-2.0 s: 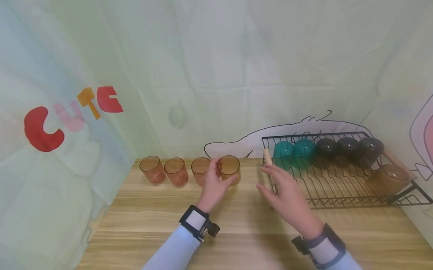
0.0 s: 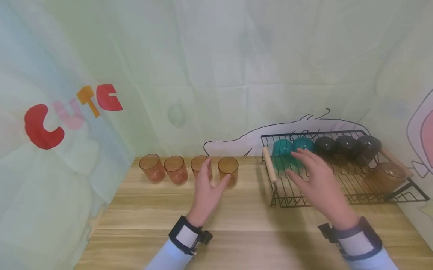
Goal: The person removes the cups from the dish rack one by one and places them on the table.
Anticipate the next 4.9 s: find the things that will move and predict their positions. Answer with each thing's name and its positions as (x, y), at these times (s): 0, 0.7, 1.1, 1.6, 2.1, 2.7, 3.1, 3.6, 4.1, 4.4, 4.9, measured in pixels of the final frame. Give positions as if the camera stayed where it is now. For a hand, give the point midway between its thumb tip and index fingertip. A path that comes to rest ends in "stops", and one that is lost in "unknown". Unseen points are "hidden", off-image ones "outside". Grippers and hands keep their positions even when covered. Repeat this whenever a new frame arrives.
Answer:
amber glass cup: (384, 178) (384, 178) (384, 178) (380, 176) (379, 175) (366, 162) (336, 156) (301, 155) (272, 159) (261, 165) (252, 170)
left hand: (212, 165) (220, 177) (226, 185) (226, 190) (225, 190) (224, 185) (223, 182) (224, 178) (227, 170) (232, 170) (231, 168)
right hand: (279, 162) (352, 155) (361, 157) (363, 162) (356, 174) (348, 153) (324, 147) (292, 148) (270, 158) (257, 164) (249, 171)

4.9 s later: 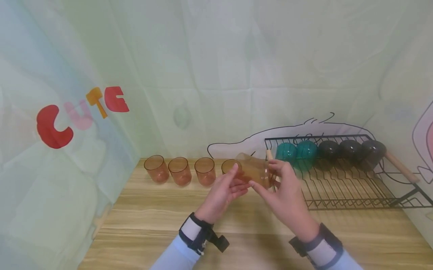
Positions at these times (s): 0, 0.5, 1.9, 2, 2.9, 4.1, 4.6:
left hand: (234, 170) (234, 167) (243, 168) (243, 167) (245, 167) (242, 169) (229, 166)
right hand: (251, 172) (251, 174) (262, 176) (264, 176) (270, 172) (280, 168) (323, 153)

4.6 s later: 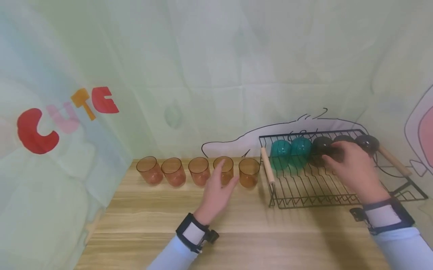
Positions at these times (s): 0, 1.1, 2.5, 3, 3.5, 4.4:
dark gray glass cup: (367, 145) (359, 144) (365, 153) (365, 134) (311, 137) (252, 165)
left hand: (223, 166) (219, 182) unknown
right hand: (317, 150) (348, 141) (353, 154) (359, 127) (307, 132) (252, 164)

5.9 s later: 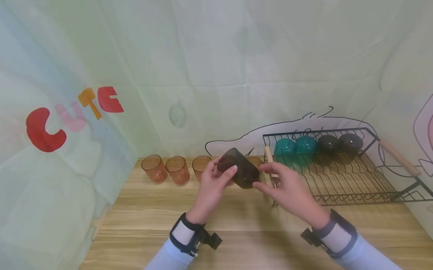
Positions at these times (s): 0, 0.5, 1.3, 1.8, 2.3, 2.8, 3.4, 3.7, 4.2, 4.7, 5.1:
dark gray glass cup: (238, 168) (199, 165) (145, 181) (143, 189) stops
left hand: (223, 161) (187, 161) (134, 175) (132, 182) (133, 184) (130, 183) (169, 169) (199, 173) (227, 187) (228, 191) (227, 192)
right hand: (248, 175) (266, 168) (275, 166) (277, 166) (278, 167) (283, 162) (308, 145) (324, 140) (329, 138) (329, 143) (332, 144)

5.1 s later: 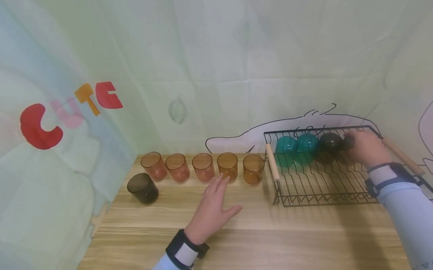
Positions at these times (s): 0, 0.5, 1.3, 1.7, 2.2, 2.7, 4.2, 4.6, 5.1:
dark gray glass cup: (348, 146) (359, 140) (320, 127) (283, 142) (258, 157) (249, 165) (201, 174) (178, 182) (171, 188)
left hand: (227, 190) (226, 187) (224, 180) (223, 173) (226, 168) (229, 167) (189, 168) (169, 175) (163, 180)
right hand: (335, 142) (346, 137) (313, 124) (283, 138) (260, 153) (250, 164) (292, 150) (305, 148) (307, 149)

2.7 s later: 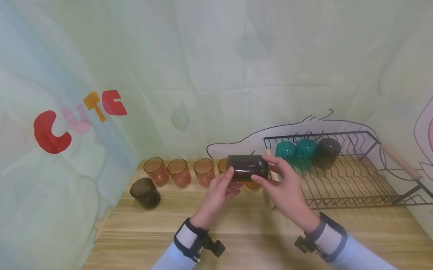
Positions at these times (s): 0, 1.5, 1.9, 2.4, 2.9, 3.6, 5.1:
dark gray glass cup: (248, 168) (201, 177) (179, 185) (173, 191) stops
left hand: (229, 171) (191, 171) (172, 179) (165, 184) (164, 186) (162, 183) (241, 186)
right hand: (249, 168) (291, 154) (303, 153) (306, 154) (307, 156) (308, 154) (311, 144)

